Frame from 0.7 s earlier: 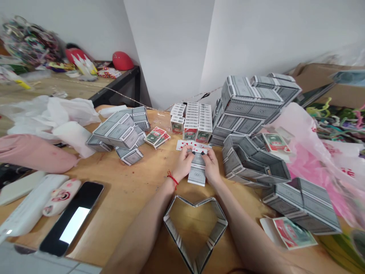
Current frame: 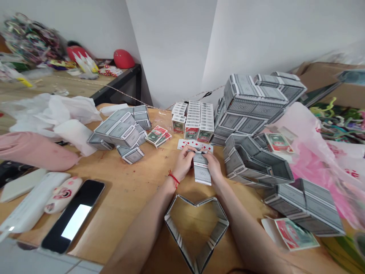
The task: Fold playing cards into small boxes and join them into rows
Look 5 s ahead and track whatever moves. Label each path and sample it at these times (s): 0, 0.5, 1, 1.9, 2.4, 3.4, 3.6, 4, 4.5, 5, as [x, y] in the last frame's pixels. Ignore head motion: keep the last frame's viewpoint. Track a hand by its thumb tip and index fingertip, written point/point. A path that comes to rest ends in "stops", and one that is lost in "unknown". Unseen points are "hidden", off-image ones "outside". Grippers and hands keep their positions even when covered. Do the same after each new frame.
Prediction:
strip of folded grey-backed cards: [202, 168] [196, 166] [197, 163] [195, 167] [197, 167] [200, 168] [200, 168] [194, 169] [187, 173] [188, 168]
left hand: [194, 154]/[196, 153] [192, 153]/[195, 152] [188, 150]/[192, 149] [194, 151]/[196, 152] [196, 151]/[197, 154] [197, 152]/[196, 157] [197, 152]/[196, 157] [195, 151]/[195, 154] [197, 153]/[192, 159] [193, 152]/[189, 155]
right hand: [204, 154]/[201, 153] [206, 155]/[202, 152] [200, 154]/[197, 155] [197, 156]/[195, 159] [202, 153]/[200, 159] [204, 152]/[203, 157] [205, 152]/[206, 159] [201, 154]/[204, 160] [197, 160]/[198, 163] [199, 157]/[197, 156]

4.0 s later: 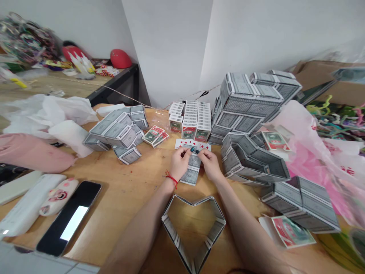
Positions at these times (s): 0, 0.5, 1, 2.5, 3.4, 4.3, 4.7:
strip of folded grey-backed cards: [191, 169] [184, 173] [185, 168] [187, 147] [181, 143] [184, 145] [185, 146]
red diamonds playing card: [204, 147] [204, 147] [204, 147] [206, 148] [210, 144] stops
left hand: [192, 151]/[192, 154] [194, 153]/[189, 158] [190, 151]/[186, 155] [180, 145]/[178, 142] [174, 142]/[171, 141] [182, 146]/[178, 141] [184, 148]/[180, 143]
right hand: [198, 154]/[202, 159] [194, 159]/[195, 163] [196, 156]/[194, 156] [207, 153]/[207, 145] [208, 149]/[209, 148] [206, 148]/[206, 149] [208, 149]/[207, 151]

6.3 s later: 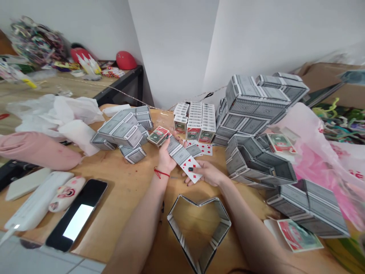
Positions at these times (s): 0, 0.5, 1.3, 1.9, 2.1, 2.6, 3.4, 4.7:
strip of folded grey-backed cards: [179, 152] [177, 154] [177, 153] [179, 154] [180, 155] [183, 157] [185, 160] [206, 162]
red diamonds playing card: [192, 169] [190, 171] [187, 167] [188, 167] [188, 167] [190, 168] [190, 169] [206, 144]
left hand: [170, 139]/[175, 134] [172, 140]/[176, 142] [172, 138]/[176, 142] [174, 138]/[177, 143] [175, 138]/[178, 143] [177, 139]/[180, 145] [180, 140]/[183, 147] [193, 149]/[196, 147]
right hand: [191, 171]/[187, 169] [186, 172]/[187, 171] [188, 171]/[186, 173] [186, 170]/[188, 171] [186, 170]/[188, 171] [187, 170]/[189, 170] [187, 168]/[189, 169] [208, 150]/[206, 150]

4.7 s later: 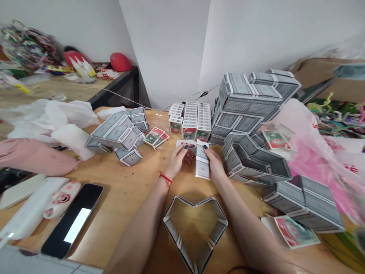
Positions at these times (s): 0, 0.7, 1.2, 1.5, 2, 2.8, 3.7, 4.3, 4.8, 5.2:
strip of folded grey-backed cards: [202, 162] [192, 168] [194, 168] [194, 168] [196, 168] [189, 166] [186, 171] [187, 171] [186, 170] [186, 174]
red diamonds playing card: [202, 144] [196, 148] [196, 148] [196, 148] [195, 149] hidden hidden hidden hidden hidden
left hand: [188, 150]/[192, 148] [191, 154]/[191, 149] [191, 154]/[190, 149] [191, 153]/[190, 150] [191, 155]/[193, 153] [186, 153]/[190, 151] [189, 157]/[193, 156] [192, 154]/[190, 158] [190, 153]/[189, 158] [192, 157]/[189, 163]
right hand: [204, 149]/[202, 149] [198, 155]/[196, 149] stops

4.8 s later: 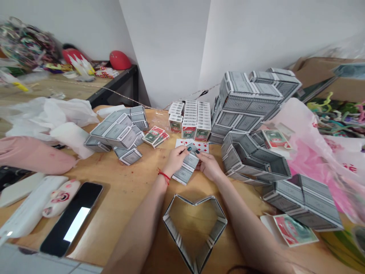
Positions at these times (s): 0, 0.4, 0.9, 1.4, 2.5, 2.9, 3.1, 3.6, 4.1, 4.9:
strip of folded grey-backed cards: [186, 169] [186, 173] [184, 173] [184, 171] [190, 165] [189, 164] [188, 160] [183, 154] [183, 153] [181, 152]
red diamonds playing card: [202, 147] [202, 147] [202, 147] [202, 147] [202, 147] [202, 147] [202, 147] [199, 147] [196, 146] [194, 148]
small folded grey card piece: [192, 147] [192, 147] [192, 147] [192, 147] [192, 147] [192, 147] [192, 147] [192, 147] [194, 150] [190, 164]
left hand: [190, 152]/[189, 157] [192, 156]/[189, 162] [192, 156]/[189, 162] [189, 154]/[187, 160] [188, 151]/[190, 154] [193, 156]/[194, 152] [191, 153]/[191, 150] [181, 146]/[182, 147] [182, 146]/[183, 146] [178, 143]/[179, 143]
right hand: [196, 155]/[196, 158] [194, 158]/[198, 165] [197, 163]/[197, 167] [200, 162]/[194, 164] [197, 153]/[198, 155] [198, 152]/[196, 150] [205, 149]/[200, 151] [199, 155]/[203, 145] [198, 158]/[196, 148] [202, 153]/[202, 146]

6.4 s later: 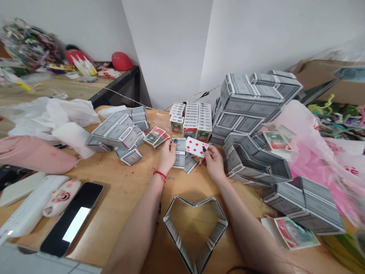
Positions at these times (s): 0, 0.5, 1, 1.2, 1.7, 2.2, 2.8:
strip of folded grey-backed cards: [180, 153] [184, 155] [180, 155] [179, 155] [179, 158] [183, 160] [186, 159]
left hand: [175, 143]/[176, 141] [180, 146]/[181, 145] [182, 147]/[180, 141] [180, 146]/[180, 142] [181, 148]/[182, 143] [185, 149]/[185, 146] [189, 151]/[185, 144]
right hand: [204, 151]/[203, 147] [202, 150]/[202, 152] [200, 152]/[200, 153] [200, 153]/[200, 154] [199, 154]/[200, 156] [198, 155]/[199, 158] [199, 152]/[199, 154]

